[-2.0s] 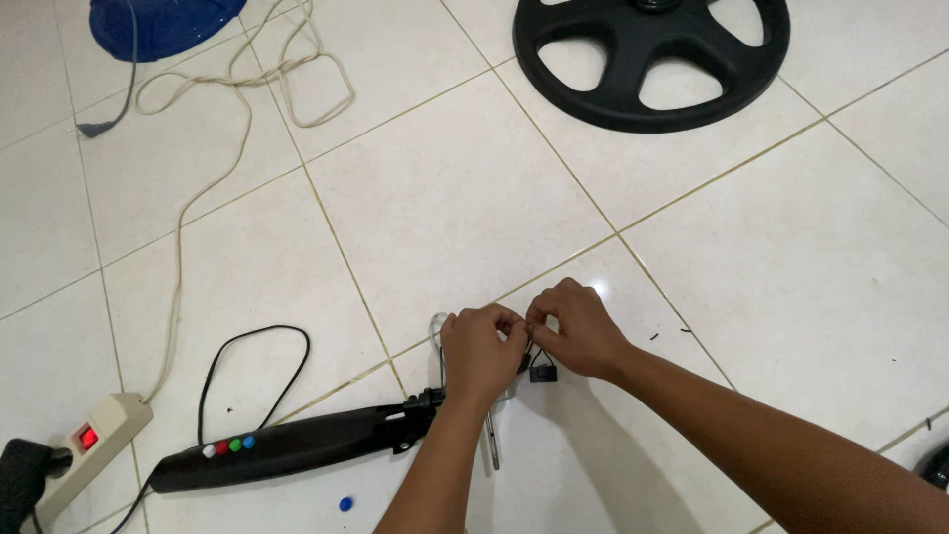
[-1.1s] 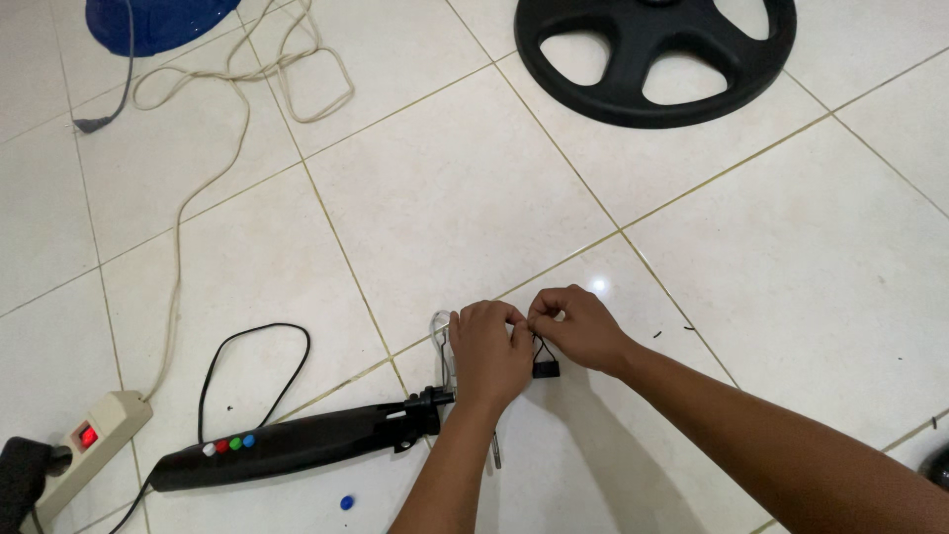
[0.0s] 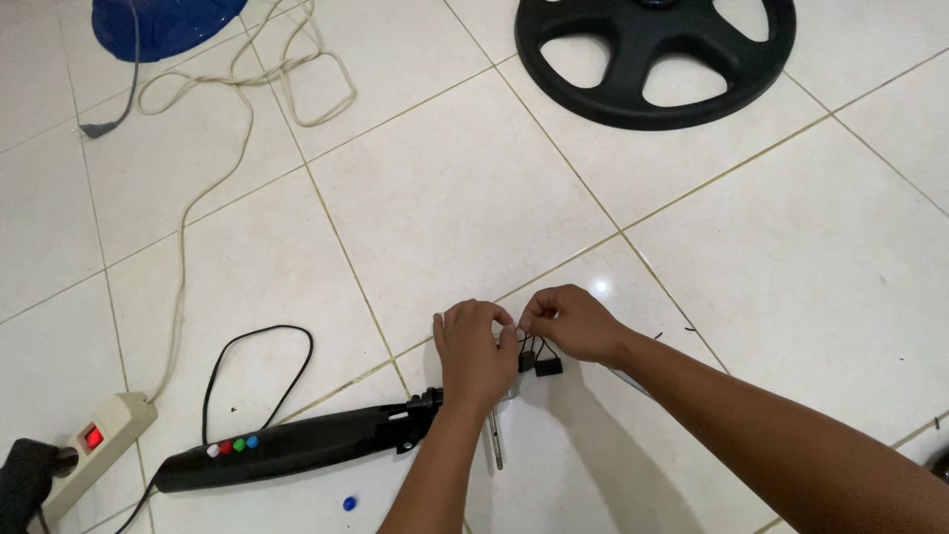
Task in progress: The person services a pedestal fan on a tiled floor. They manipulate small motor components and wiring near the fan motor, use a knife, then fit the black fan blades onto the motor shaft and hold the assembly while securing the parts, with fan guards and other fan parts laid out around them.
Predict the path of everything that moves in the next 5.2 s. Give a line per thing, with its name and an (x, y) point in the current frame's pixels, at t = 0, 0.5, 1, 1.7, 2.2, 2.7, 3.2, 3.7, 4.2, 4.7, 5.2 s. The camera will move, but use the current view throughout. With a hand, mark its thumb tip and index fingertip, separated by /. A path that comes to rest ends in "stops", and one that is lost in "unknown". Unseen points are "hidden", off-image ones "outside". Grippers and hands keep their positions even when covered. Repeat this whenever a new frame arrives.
small black capacitor with wires: (549, 366) (551, 363) (548, 365) (549, 349) (549, 370) (550, 377) (550, 381) (548, 389) (544, 385) (545, 389) (548, 396)
left hand: (511, 328)/(507, 324) (515, 326)/(512, 321) (510, 332)/(510, 331) (499, 331)/(497, 335) (510, 333)/(503, 338) (514, 334)/(507, 338) (517, 337)/(510, 343) (520, 340)/(515, 345) (515, 345)/(506, 345) (515, 342)/(506, 343) (519, 351)/(513, 349)
right hand: (524, 325)/(531, 334) (538, 316)/(548, 331) (527, 335)/(528, 333) (519, 296)/(509, 311) (531, 324)/(518, 325) (538, 326)/(531, 320) (536, 340)/(529, 329) (546, 360)/(542, 347) (546, 365)/(546, 361) (537, 324)/(527, 317) (539, 338)/(531, 334)

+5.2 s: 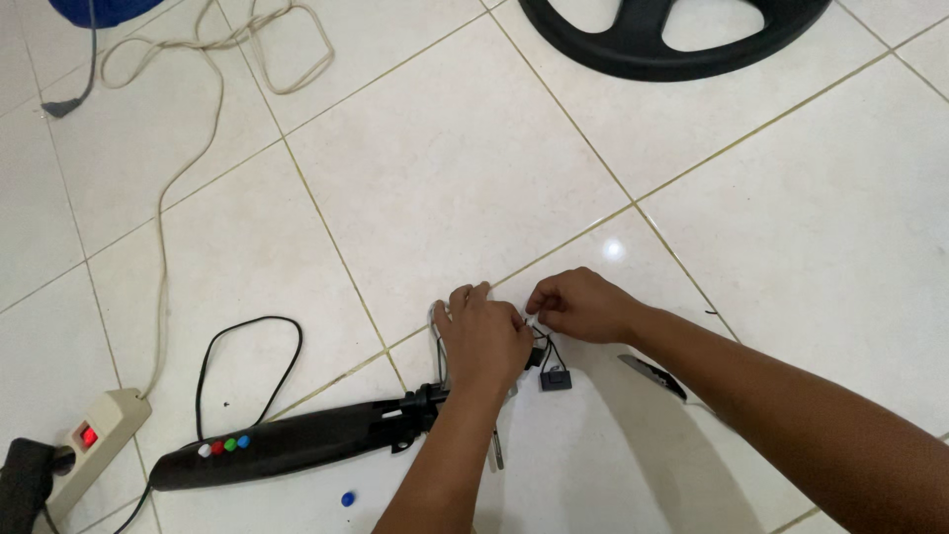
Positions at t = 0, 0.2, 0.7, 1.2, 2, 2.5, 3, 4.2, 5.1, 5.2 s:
small black capacitor with wires: (555, 380) (554, 381) (553, 380) (549, 362) (558, 364) (559, 362) (562, 360) (562, 356) stops
left hand: (523, 334)/(518, 330) (525, 333)/(519, 329) (527, 336)/(517, 336) (531, 330)/(517, 329) (542, 327)/(530, 329) (538, 327)/(532, 330) stops
right hand: (545, 318)/(536, 314) (545, 325)/(534, 316) (535, 329)/(541, 326) (528, 311)/(533, 316) (541, 311)/(549, 323) (554, 315)/(548, 311) (527, 308)/(536, 323) (539, 314)/(526, 308) (544, 301)/(525, 288) (537, 308)/(527, 305)

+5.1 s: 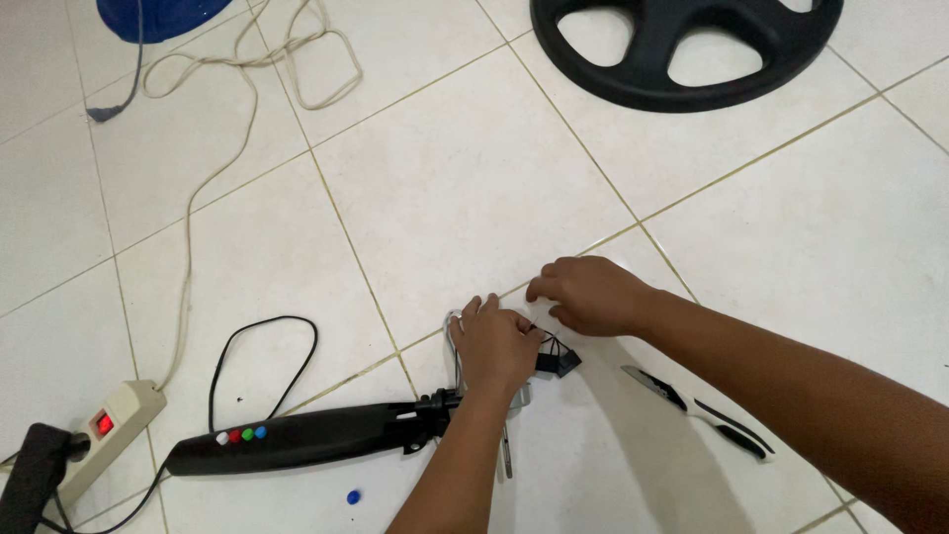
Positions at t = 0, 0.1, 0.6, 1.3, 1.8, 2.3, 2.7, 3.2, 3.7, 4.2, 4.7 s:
right hand: (550, 313)/(532, 300) (542, 320)/(533, 317) (539, 328)/(541, 330) (549, 312)/(538, 297) (537, 327)/(542, 326) (531, 315)/(525, 316) (513, 328)/(538, 336) (527, 337)/(535, 342) (548, 337)/(532, 328) (526, 330)/(537, 332) (565, 345)/(547, 344)

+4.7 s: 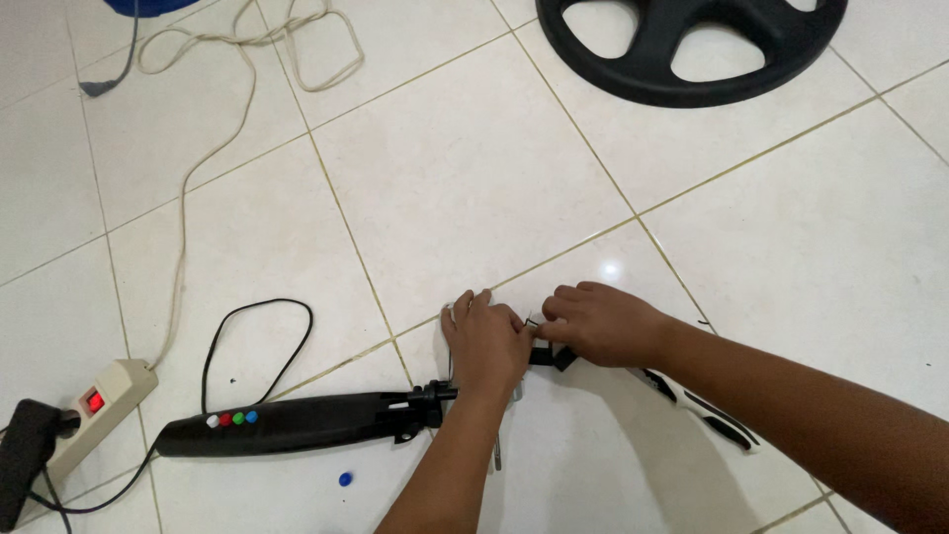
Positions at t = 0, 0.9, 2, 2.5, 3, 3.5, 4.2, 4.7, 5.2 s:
black fan column with silver motor: (335, 420) (335, 420) (335, 420) (335, 420) (334, 428) (359, 405) (362, 402) (364, 401) (369, 396)
left hand: (528, 332)/(516, 330) (526, 329)/(513, 329) (278, 328)/(267, 324) (90, 462)/(87, 476) (320, 385)/(314, 383) (281, 423)/(276, 380) (281, 419)/(267, 380) (286, 419)/(270, 392) (293, 417)/(275, 396)
right hand: (559, 335)/(541, 334) (537, 338)/(548, 331) (407, 266)/(426, 245) (250, 372)/(271, 348) (474, 392)/(489, 370) (487, 266)/(500, 257) (593, 323)/(614, 337) (512, 403)/(522, 416) (557, 391)/(570, 389)

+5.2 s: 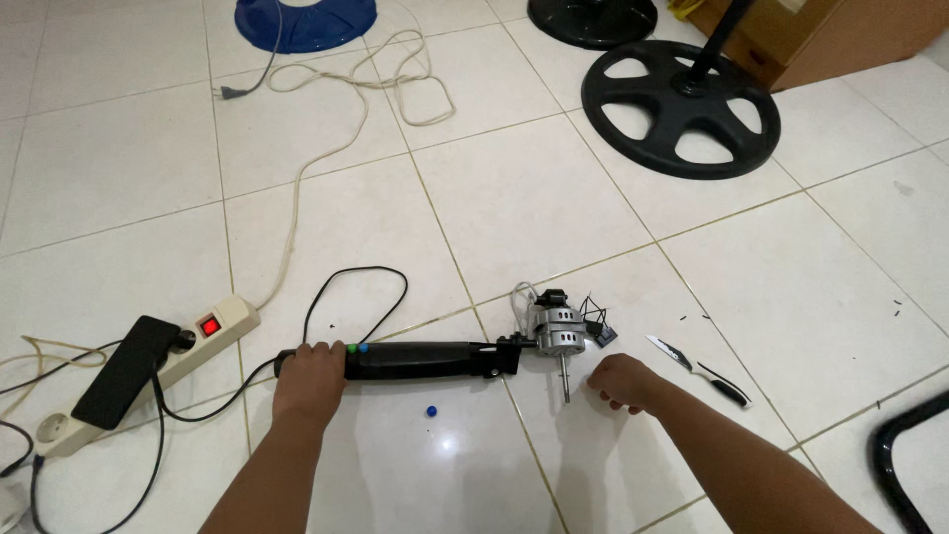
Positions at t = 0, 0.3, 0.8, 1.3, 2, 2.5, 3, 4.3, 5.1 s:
left hand: (344, 383)/(332, 361) (342, 380)/(331, 361) (342, 381)/(330, 361) (329, 371)/(350, 335) (328, 373)/(346, 335) (329, 373)/(348, 338) (327, 375)/(347, 339) (332, 372)/(349, 336) (332, 371)/(362, 336)
right hand: (581, 379)/(588, 383) (583, 383)/(577, 382) (581, 384)/(570, 389) (579, 377)/(567, 381) (573, 375)/(569, 385) (583, 387)/(567, 385) (573, 379)/(564, 387) (587, 398)/(564, 384) (585, 397)/(567, 386)

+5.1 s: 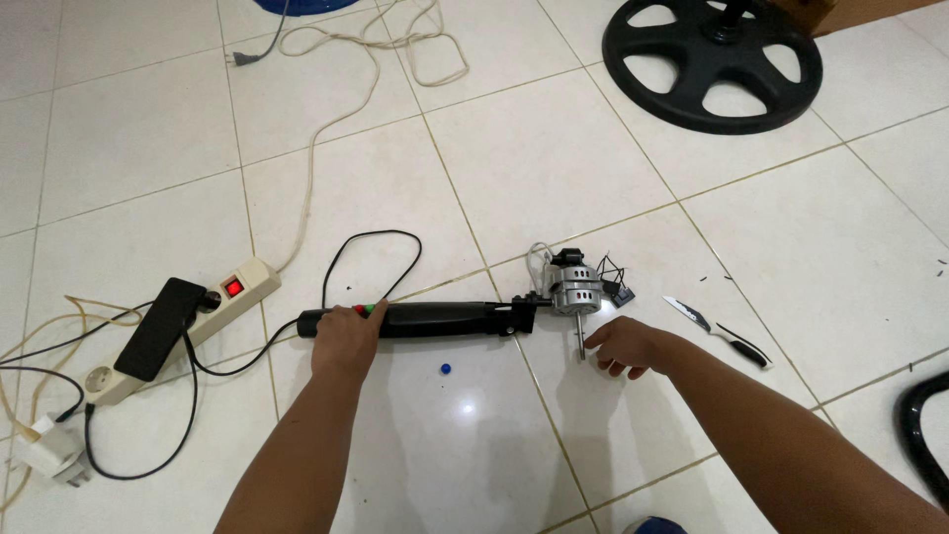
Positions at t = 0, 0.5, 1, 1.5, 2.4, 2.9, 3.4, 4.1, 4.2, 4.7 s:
left hand: (352, 332)/(380, 299) (501, 352)/(492, 292) (507, 368)/(492, 306) (515, 377)/(498, 305) (520, 383)/(498, 306) stops
right hand: (600, 358)/(583, 348) (585, 349)/(583, 341) (563, 355)/(549, 353) (571, 349)/(556, 354) (560, 343)/(554, 356) (560, 339)/(560, 347) (578, 344)/(569, 345) (591, 341)/(583, 341) (595, 339)/(588, 338) (592, 346)/(585, 338)

